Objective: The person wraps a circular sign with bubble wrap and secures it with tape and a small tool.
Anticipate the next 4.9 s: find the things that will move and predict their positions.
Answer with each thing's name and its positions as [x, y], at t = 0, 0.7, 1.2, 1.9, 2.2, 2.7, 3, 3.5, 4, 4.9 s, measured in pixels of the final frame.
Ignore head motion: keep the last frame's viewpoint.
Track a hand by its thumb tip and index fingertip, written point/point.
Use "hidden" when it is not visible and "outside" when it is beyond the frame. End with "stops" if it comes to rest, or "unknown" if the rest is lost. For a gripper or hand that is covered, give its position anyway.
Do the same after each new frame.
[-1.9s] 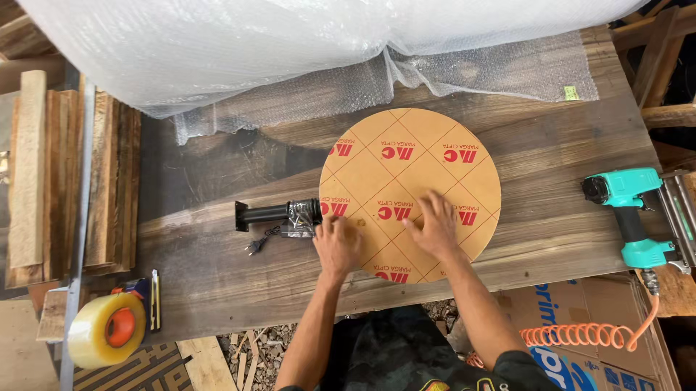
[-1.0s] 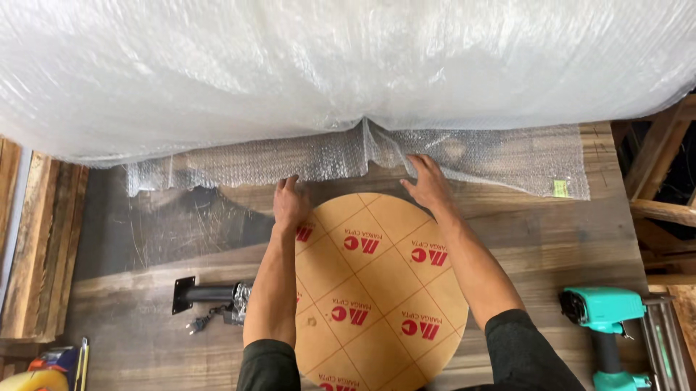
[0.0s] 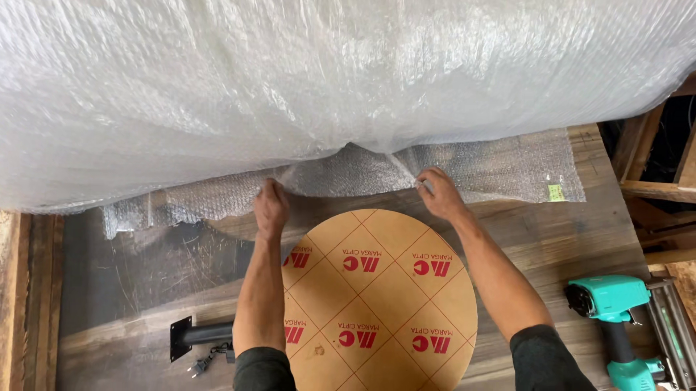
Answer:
round sign with brown paper face and black bracket: [376, 306] [376, 306] [377, 316] [329, 330] [252, 331] [107, 358] [58, 370] [42, 382] [55, 367] [60, 372]
large roll of bubble wrap: [332, 81] [306, 118] stops
left hand: [284, 189]/[281, 189] [281, 243]/[277, 244] [301, 286]/[287, 281] [205, 336]/[208, 330] [112, 390]/[137, 377] outside outside outside outside [283, 326]/[238, 333]
right hand: [419, 191]/[416, 187] [436, 224]/[430, 220] [460, 285]/[458, 263] [413, 298]/[416, 263] [337, 345]/[333, 285] [152, 338]/[119, 312] [124, 343]/[63, 313] [162, 332]/[136, 267] [190, 326]/[173, 267] [362, 250]/[368, 226]

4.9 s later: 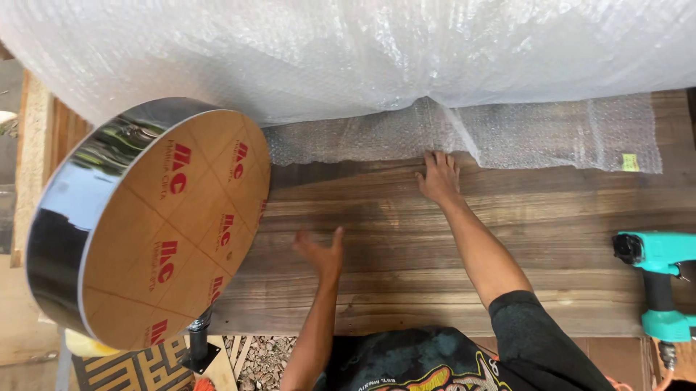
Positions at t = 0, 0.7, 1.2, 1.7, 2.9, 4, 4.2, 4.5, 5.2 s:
round sign with brown paper face and black bracket: [154, 223] [154, 223] [154, 223] [154, 223] [127, 220] [122, 196] [107, 202] [117, 224] [117, 224]
large roll of bubble wrap: [370, 52] [370, 52] [370, 52] [370, 52] [370, 52] [370, 52] [370, 52] [370, 52] [390, 41]
left hand: [336, 227]/[295, 227] [352, 162]/[351, 147] [349, 157]/[349, 157] [280, 192]/[240, 187] [111, 344]/[49, 353] [109, 300]/[49, 325] [104, 310]/[31, 347] [139, 313]/[39, 351] [283, 93]/[287, 110]
right hand: [417, 174]/[426, 153] [444, 163]/[442, 143] [472, 156]/[470, 154] [395, 163]/[402, 142] [91, 154]/[122, 107] [63, 219]/[72, 171] [125, 211]/[135, 167] [321, 118]/[340, 108] [561, 68]/[542, 84]

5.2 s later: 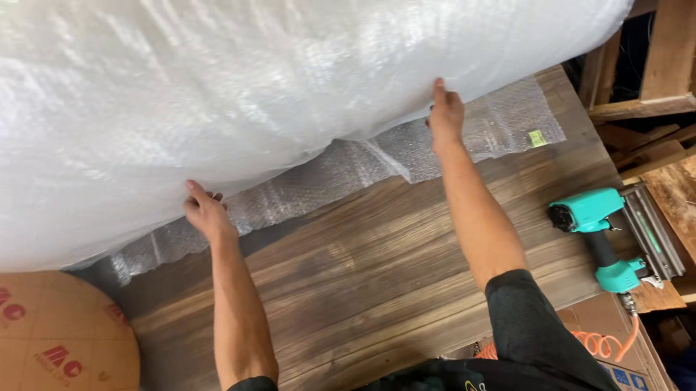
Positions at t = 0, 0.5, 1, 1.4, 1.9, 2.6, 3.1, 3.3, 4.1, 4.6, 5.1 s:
large roll of bubble wrap: [294, 81] [301, 82] [307, 83] [324, 101] [322, 88] [321, 102] [312, 89] [307, 76] [290, 43] [287, 53] [292, 48]
left hand: [189, 181]/[202, 191] [210, 169]/[230, 180] [215, 181]/[230, 188] [236, 216]/[242, 247] [215, 157]/[232, 171] [348, 194]/[326, 187] [315, 183]/[320, 182] [309, 175]/[314, 176] [251, 88]/[246, 86] [305, 137]/[257, 115] [294, 115]/[230, 64]
right hand: [443, 80]/[435, 94] [452, 80]/[446, 91] [465, 84]/[457, 89] [555, 89]/[551, 99] [449, 100]/[495, 57] [391, 170]/[386, 171] [384, 173]/[390, 171] [382, 163]/[391, 158] [374, 79]/[377, 83] [337, 106]/[339, 45] [349, 108]/[363, 54]

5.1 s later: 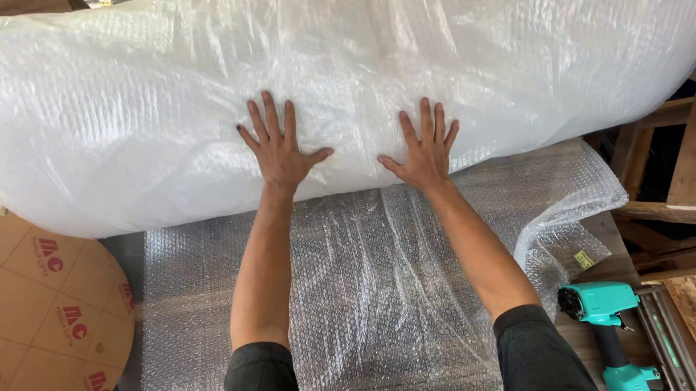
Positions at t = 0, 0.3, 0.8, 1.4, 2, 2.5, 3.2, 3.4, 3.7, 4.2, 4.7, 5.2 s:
round sign with brown paper face and black bracket: [60, 310] [60, 310] [60, 310] [60, 310] [60, 310] [60, 310] [60, 310] [60, 310] outside outside [85, 333] [356, 280]
large roll of bubble wrap: [343, 98] [341, 87] [338, 70] [344, 70] [317, 106] stops
left hand: [330, 149]/[289, 100] [324, 118]/[280, 59] [349, 158]/[324, 114] [332, 131]/[314, 82] [343, 278]/[315, 247] [231, 365]/[192, 362] [233, 349]/[188, 350] [126, 383]/outside outside outside outside outside/[306, 375]
right hand: [378, 154]/[399, 112] [367, 177]/[395, 112] [387, 140]/[377, 108] [378, 121]/[374, 92] [404, 203]/[414, 174] [455, 276]/[480, 249] [402, 265]/[418, 236] [312, 281]/[318, 245] [167, 342]/[170, 295] outside/[38, 315] [156, 200]/[189, 169] [463, 213]/[449, 204]

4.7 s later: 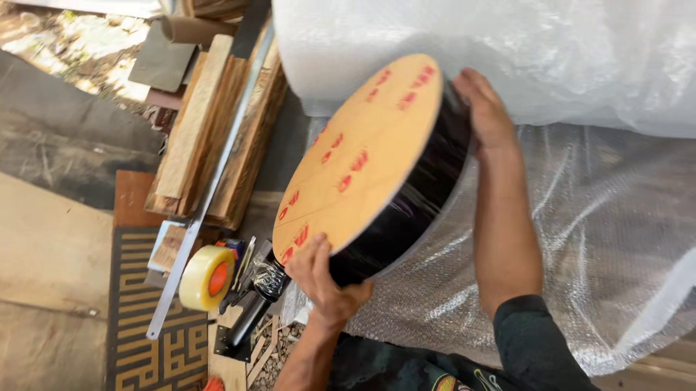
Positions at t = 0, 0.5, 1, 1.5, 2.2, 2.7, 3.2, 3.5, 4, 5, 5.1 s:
round sign with brown paper face and black bracket: [370, 174] [570, 216] [580, 228] [556, 227] [534, 241] [536, 243] [535, 240] [535, 242] [550, 241] [547, 237] [543, 235]
left hand: [369, 257]/[324, 245] [520, 290]/[529, 274] [514, 288]/[527, 284] [483, 292]/[497, 270] [464, 291]/[422, 255] [463, 292]/[420, 254] [458, 286]/[418, 250] [451, 278]/[413, 251] [456, 232]/[448, 238] [467, 219]/[441, 224] [463, 221]/[440, 226]
right hand: [457, 81]/[462, 68] [693, 189]/[660, 181] [677, 244]/[670, 217] [640, 236]/[635, 214] [633, 252]/[636, 241] [637, 256]/[638, 248] [641, 282]/[629, 274] [640, 293]/[627, 285] [635, 285]/[624, 282] [641, 263]/[640, 250] [637, 261]/[638, 250]

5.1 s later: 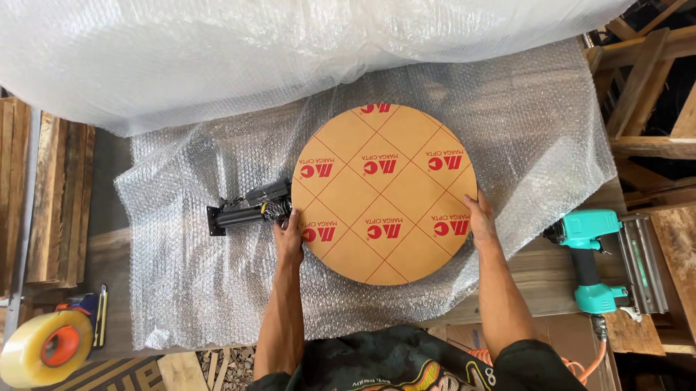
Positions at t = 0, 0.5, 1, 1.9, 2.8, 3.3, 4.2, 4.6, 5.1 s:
round sign with brown paper face and black bracket: [384, 194] [383, 198] [384, 197] [385, 196] [385, 196] [385, 196] [392, 195] [393, 166] [375, 156]
left hand: [298, 207]/[289, 215] [295, 214]/[288, 216] [297, 223]/[289, 221] [355, 291]/[332, 271] [354, 294]/[337, 277] [283, 233]/[252, 204] [262, 237]/[250, 220] [289, 277]/[269, 263] [323, 282]/[303, 277]
right hand: [463, 197]/[468, 183] [447, 205]/[464, 183] [459, 200]/[462, 189] [467, 236]/[469, 230] [436, 274]/[458, 249] [440, 273]/[461, 249] [442, 253]/[466, 223] [476, 188]/[488, 160] [406, 223]/[441, 211]

